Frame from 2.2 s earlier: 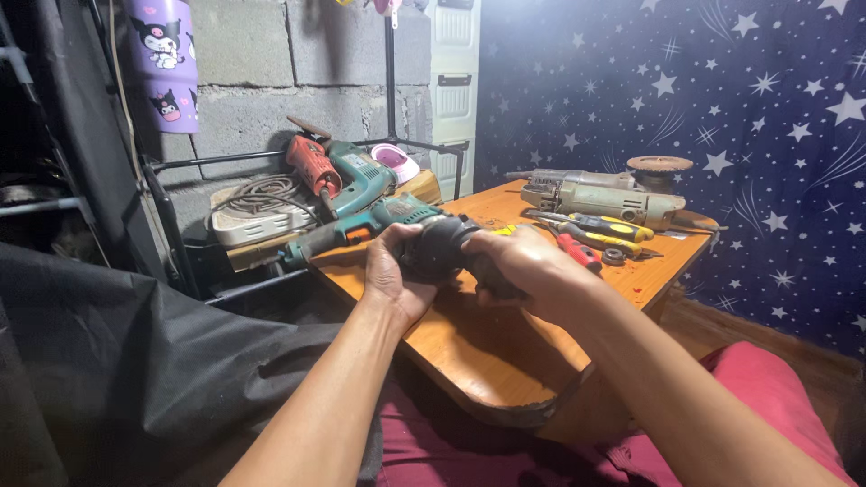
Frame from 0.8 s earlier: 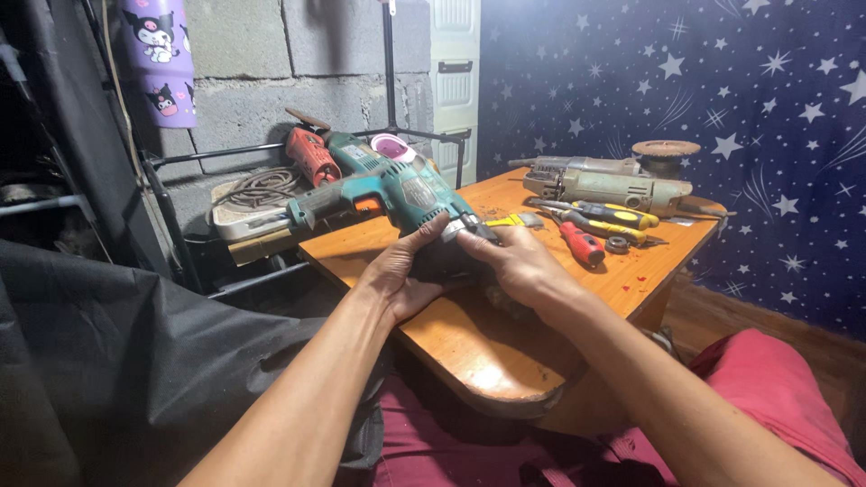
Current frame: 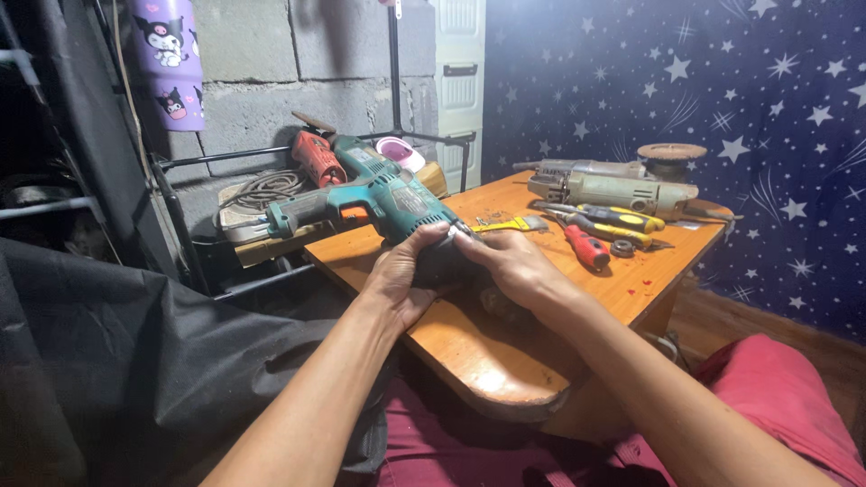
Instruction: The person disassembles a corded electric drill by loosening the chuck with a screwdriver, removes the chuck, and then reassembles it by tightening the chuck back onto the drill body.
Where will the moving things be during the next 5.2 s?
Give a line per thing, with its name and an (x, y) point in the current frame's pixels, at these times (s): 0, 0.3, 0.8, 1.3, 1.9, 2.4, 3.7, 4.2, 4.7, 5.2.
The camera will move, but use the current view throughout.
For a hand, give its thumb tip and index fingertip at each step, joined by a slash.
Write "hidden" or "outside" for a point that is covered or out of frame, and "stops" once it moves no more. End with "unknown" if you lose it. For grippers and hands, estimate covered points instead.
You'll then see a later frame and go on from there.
long dark screw: hidden hidden hidden hidden hidden hidden hidden hidden (505, 207) (463, 221)
right hand: (460, 236)/(457, 252) (633, 211)/(632, 207) (651, 249)/(656, 244) (605, 199)/(604, 196) (489, 259)/(508, 233) (493, 260)/(503, 244) (497, 244)/(504, 238) (502, 241)/(509, 236) (518, 193)/(499, 214) (479, 228)/(486, 219)

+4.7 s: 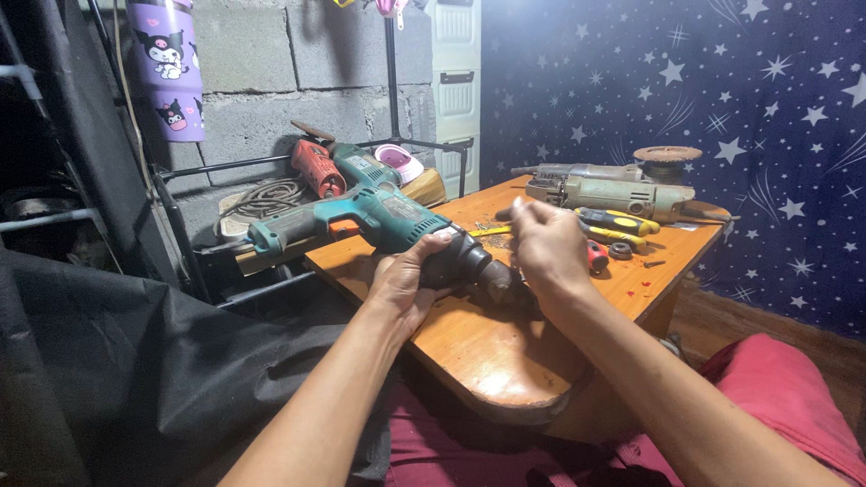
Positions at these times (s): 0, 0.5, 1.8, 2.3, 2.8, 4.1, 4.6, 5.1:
teal corded drill with black gear housing: (410, 226) (408, 224) (412, 225) (397, 238) (407, 226) (402, 231) stops
long dark screw: (503, 214) (462, 228) stops
left hand: (445, 238)/(447, 235) (442, 235)/(446, 233) (442, 232)/(449, 232) (422, 222)/(437, 228) (439, 229)/(445, 229) stops
right hand: (516, 199)/(498, 220) (478, 234)/(485, 226) (477, 234)/(479, 226) (475, 242)/(482, 231) (474, 229)/(479, 231) (472, 240)/(487, 240) (477, 227)/(488, 237) (479, 228)/(491, 239)

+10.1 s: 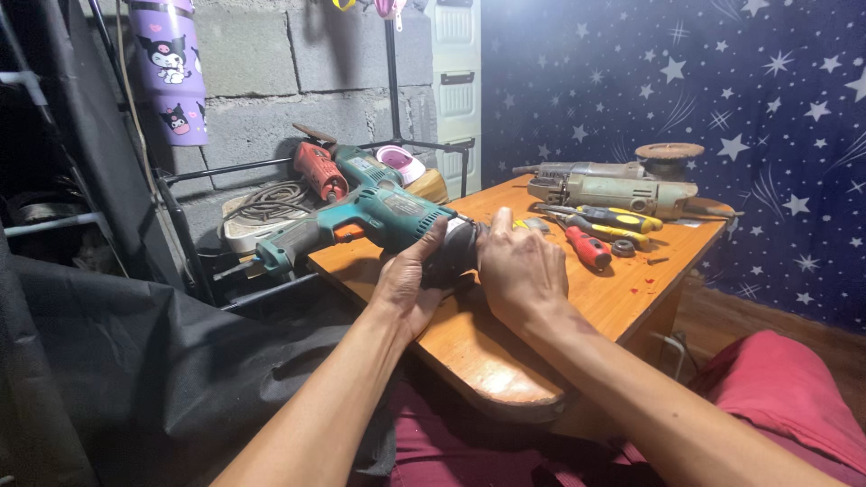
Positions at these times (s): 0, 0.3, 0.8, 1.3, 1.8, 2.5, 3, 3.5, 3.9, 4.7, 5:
teal corded drill with black gear housing: (403, 222) (403, 220) (408, 230) (413, 236) (410, 242) (415, 253) (413, 253) (416, 250) stops
left hand: (438, 223)/(451, 228) (429, 215)/(451, 225) (452, 229)/(462, 236) (454, 240)/(453, 246) (444, 237)/(428, 270) (468, 272)/(444, 222) (461, 228)/(460, 221) (469, 254)/(456, 223) (467, 246)/(453, 224) (466, 261)/(446, 233) (471, 251)/(448, 223)
right hand: (487, 231)/(503, 234) (486, 232)/(502, 234) (501, 247)/(513, 250) (506, 245)/(530, 237) (503, 246)/(516, 245) (492, 249)/(507, 243) (489, 242)/(505, 240) (487, 231)/(505, 239) (474, 239)/(508, 249) (474, 268)/(492, 256) (472, 267)/(484, 260)

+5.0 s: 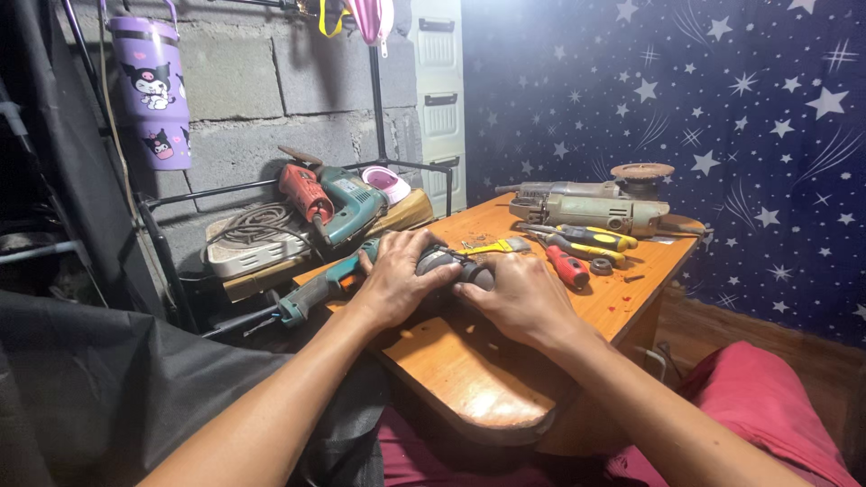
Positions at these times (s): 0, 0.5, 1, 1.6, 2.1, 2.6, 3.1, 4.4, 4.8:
red-handled screwdriver: (564, 266) (564, 266) (559, 260) (553, 252) (548, 265) (559, 268) (558, 273) (561, 283) (563, 284)
left hand: (457, 271)/(434, 243) (452, 282)/(441, 260) (454, 272)/(437, 251) stops
right hand: (458, 288)/(470, 279) (457, 293)/(469, 279) (524, 241)/(533, 275) (567, 244)/(565, 264) (539, 264)/(547, 262) (556, 267)/(564, 259) (556, 272)/(562, 267) (535, 302)/(557, 268) (532, 301)/(557, 266)

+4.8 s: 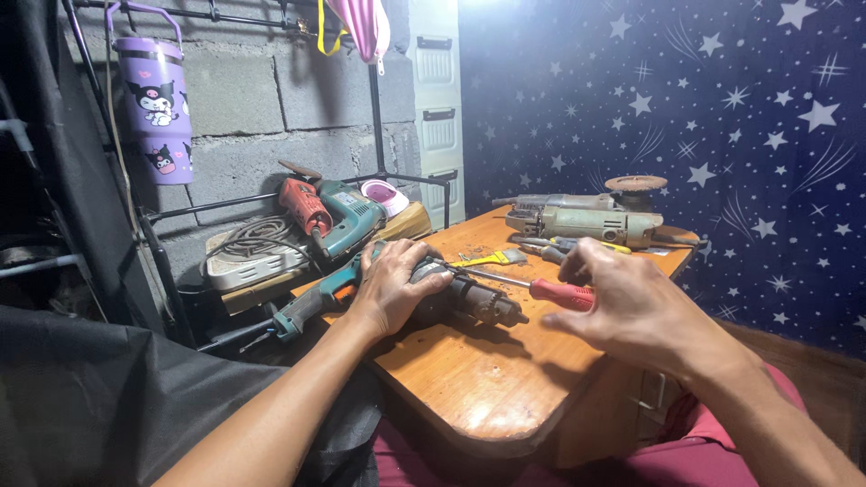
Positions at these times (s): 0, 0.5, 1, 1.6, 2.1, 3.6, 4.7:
red-handled screwdriver: (555, 292) (554, 292) (555, 294) (544, 288) (548, 293) (541, 293) (536, 303)
right hand: (526, 309)/(551, 275) (548, 298)/(576, 308) (536, 300)/(571, 312) (545, 287)/(572, 305) (530, 313)/(562, 308) (532, 297)/(566, 317) (521, 297)/(550, 318)

